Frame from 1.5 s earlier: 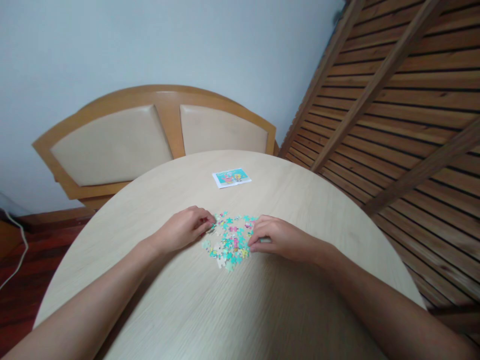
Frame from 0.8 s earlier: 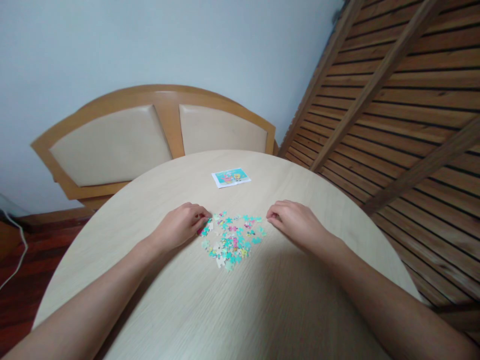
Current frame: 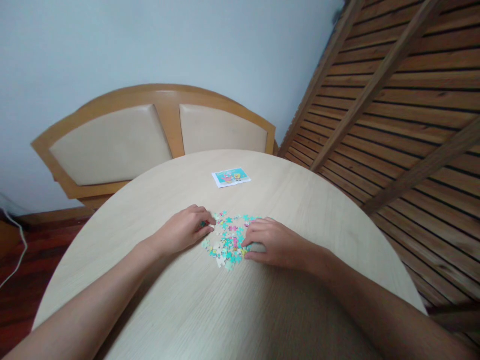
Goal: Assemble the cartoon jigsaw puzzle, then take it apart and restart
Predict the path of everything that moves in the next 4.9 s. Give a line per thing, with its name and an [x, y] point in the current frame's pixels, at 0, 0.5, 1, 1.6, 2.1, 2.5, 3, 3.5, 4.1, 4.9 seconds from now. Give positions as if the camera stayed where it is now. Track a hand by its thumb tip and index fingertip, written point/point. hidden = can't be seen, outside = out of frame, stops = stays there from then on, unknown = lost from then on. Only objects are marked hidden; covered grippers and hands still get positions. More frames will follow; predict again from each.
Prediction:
teal jigsaw piece: hidden hidden hidden hidden hidden [264, 222] [264, 221] [274, 218] stops
left hand: [213, 227]/[216, 229] [214, 227]/[216, 232] [217, 232]/[218, 229] [215, 226]/[213, 230] [216, 232]/[213, 237] [222, 234]/[223, 233] [225, 234]/[224, 233] [220, 230]/[225, 229] [218, 226]/[221, 226] [225, 242]/[227, 243]
right hand: [244, 257]/[244, 252] [247, 243]/[249, 249] [274, 212]/[275, 219] [272, 217]/[275, 219] [270, 219]/[274, 218] [265, 221]/[266, 226] [265, 222]/[266, 224] [249, 252]/[248, 248] [249, 254]/[248, 251] [264, 244]/[262, 252]

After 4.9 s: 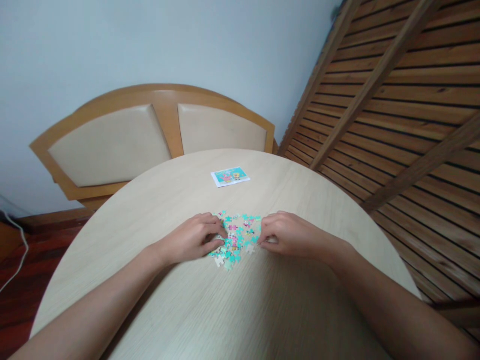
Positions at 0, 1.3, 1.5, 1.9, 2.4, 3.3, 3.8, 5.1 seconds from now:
pink and teal jigsaw piece: hidden hidden hidden hidden hidden hidden [240, 228] [259, 211]
left hand: [225, 241]/[227, 242] [219, 243]/[221, 241] [218, 249]/[219, 247] [214, 248]/[220, 246] [212, 248]/[219, 245] [222, 230]/[226, 230] [227, 230]/[231, 231] [222, 239]/[222, 244]
right hand: [264, 243]/[262, 251] [250, 252]/[254, 255] [251, 259]/[256, 259] [250, 259]/[256, 260] [232, 254]/[224, 243] [249, 228]/[242, 228] [246, 233]/[240, 230] [260, 212]/[260, 214]

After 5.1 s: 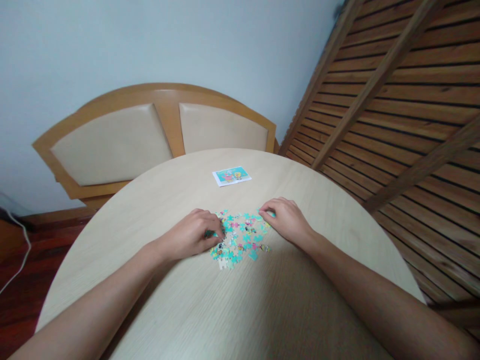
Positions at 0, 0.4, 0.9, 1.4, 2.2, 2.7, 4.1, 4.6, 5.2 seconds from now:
left hand: [223, 238]/[223, 243] [222, 247]/[222, 245] [225, 269]/[225, 261] [222, 231]/[218, 235] [225, 238]/[230, 242] [212, 226]/[222, 209] [234, 258]/[239, 220] [241, 255]/[237, 217] [224, 217]/[228, 203]
right hand: [262, 211]/[261, 213] [236, 255]/[230, 246] [240, 242]/[242, 242] [239, 259]/[235, 253] [240, 260]/[230, 238] [239, 304]/[221, 247] [243, 262]/[242, 218] [246, 246]/[245, 214] [231, 273]/[232, 224]

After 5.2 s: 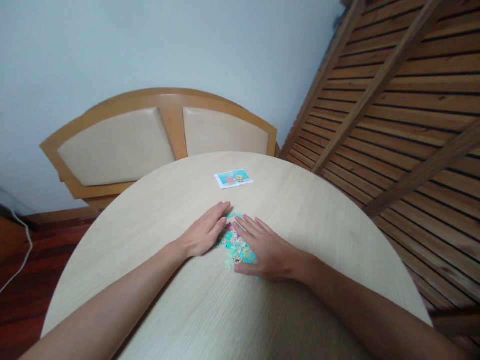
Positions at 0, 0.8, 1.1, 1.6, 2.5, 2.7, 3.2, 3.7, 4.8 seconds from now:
pile of small jigsaw pieces: [238, 244] [231, 238] [232, 231] [233, 212] [233, 211] [230, 206] [228, 205] stops
left hand: [226, 218]/[229, 205] [217, 213]/[221, 198] [212, 207]/[216, 199] [210, 206]/[218, 200] [235, 222]/[223, 199] [229, 215]/[224, 198] [222, 218]/[219, 199] stops
right hand: [233, 274]/[234, 225] [231, 299]/[221, 238] [218, 315]/[200, 265] [214, 247]/[202, 228] [229, 236]/[237, 197] [225, 226]/[232, 194] [226, 223]/[231, 195] [225, 222]/[231, 197] [225, 210]/[228, 190]

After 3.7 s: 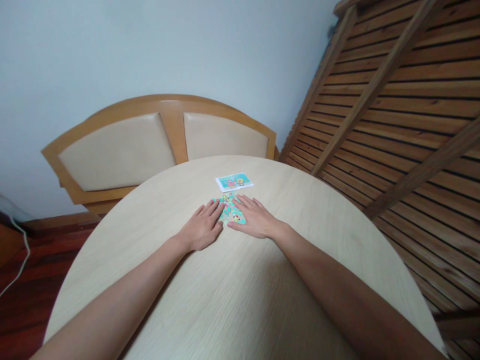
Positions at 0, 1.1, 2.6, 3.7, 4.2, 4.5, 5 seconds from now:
yellow and teal jigsaw piece: hidden hidden hidden [252, 218] [252, 218] [253, 219] [256, 239]
left hand: [221, 221]/[224, 205] [220, 222]/[221, 203] [223, 220]/[224, 201] [245, 261]/[255, 242] [242, 259]/[252, 243] [242, 257]/[251, 241] [248, 271]/[260, 247]
right hand: [226, 226]/[232, 201] [226, 214]/[229, 194] [245, 222]/[250, 195] [258, 229]/[259, 209] [257, 232]/[253, 221] [258, 232]/[252, 220] [258, 244]/[262, 243]

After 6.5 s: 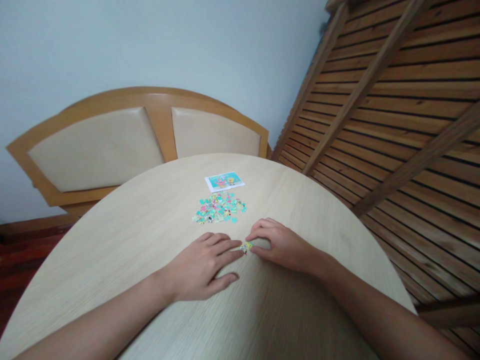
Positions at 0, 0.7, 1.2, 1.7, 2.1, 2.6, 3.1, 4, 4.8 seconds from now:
yellow and teal jigsaw piece: [246, 247] [246, 248] [245, 245] [244, 244] [245, 244] [245, 244] [246, 245] [240, 241] [236, 243]
yellow and black jigsaw piece: [227, 212] [227, 212] [227, 212] [227, 212] [227, 212] [228, 222] [230, 239] [229, 250] [233, 251]
left hand: [237, 279]/[248, 255] [236, 280]/[248, 254] [235, 276]/[248, 250] [235, 264]/[244, 240] [230, 247]/[230, 225] [227, 246]/[230, 228] [229, 248]/[234, 237] [228, 251]/[229, 249] [232, 254]/[232, 256]
right hand: [251, 248]/[246, 243] [250, 250]/[248, 247] [248, 246]/[245, 244] [247, 242]/[244, 235] [237, 224]/[235, 220] [237, 229]/[229, 226] [246, 251]/[236, 243] [240, 243]/[238, 239] [239, 242]/[234, 242]

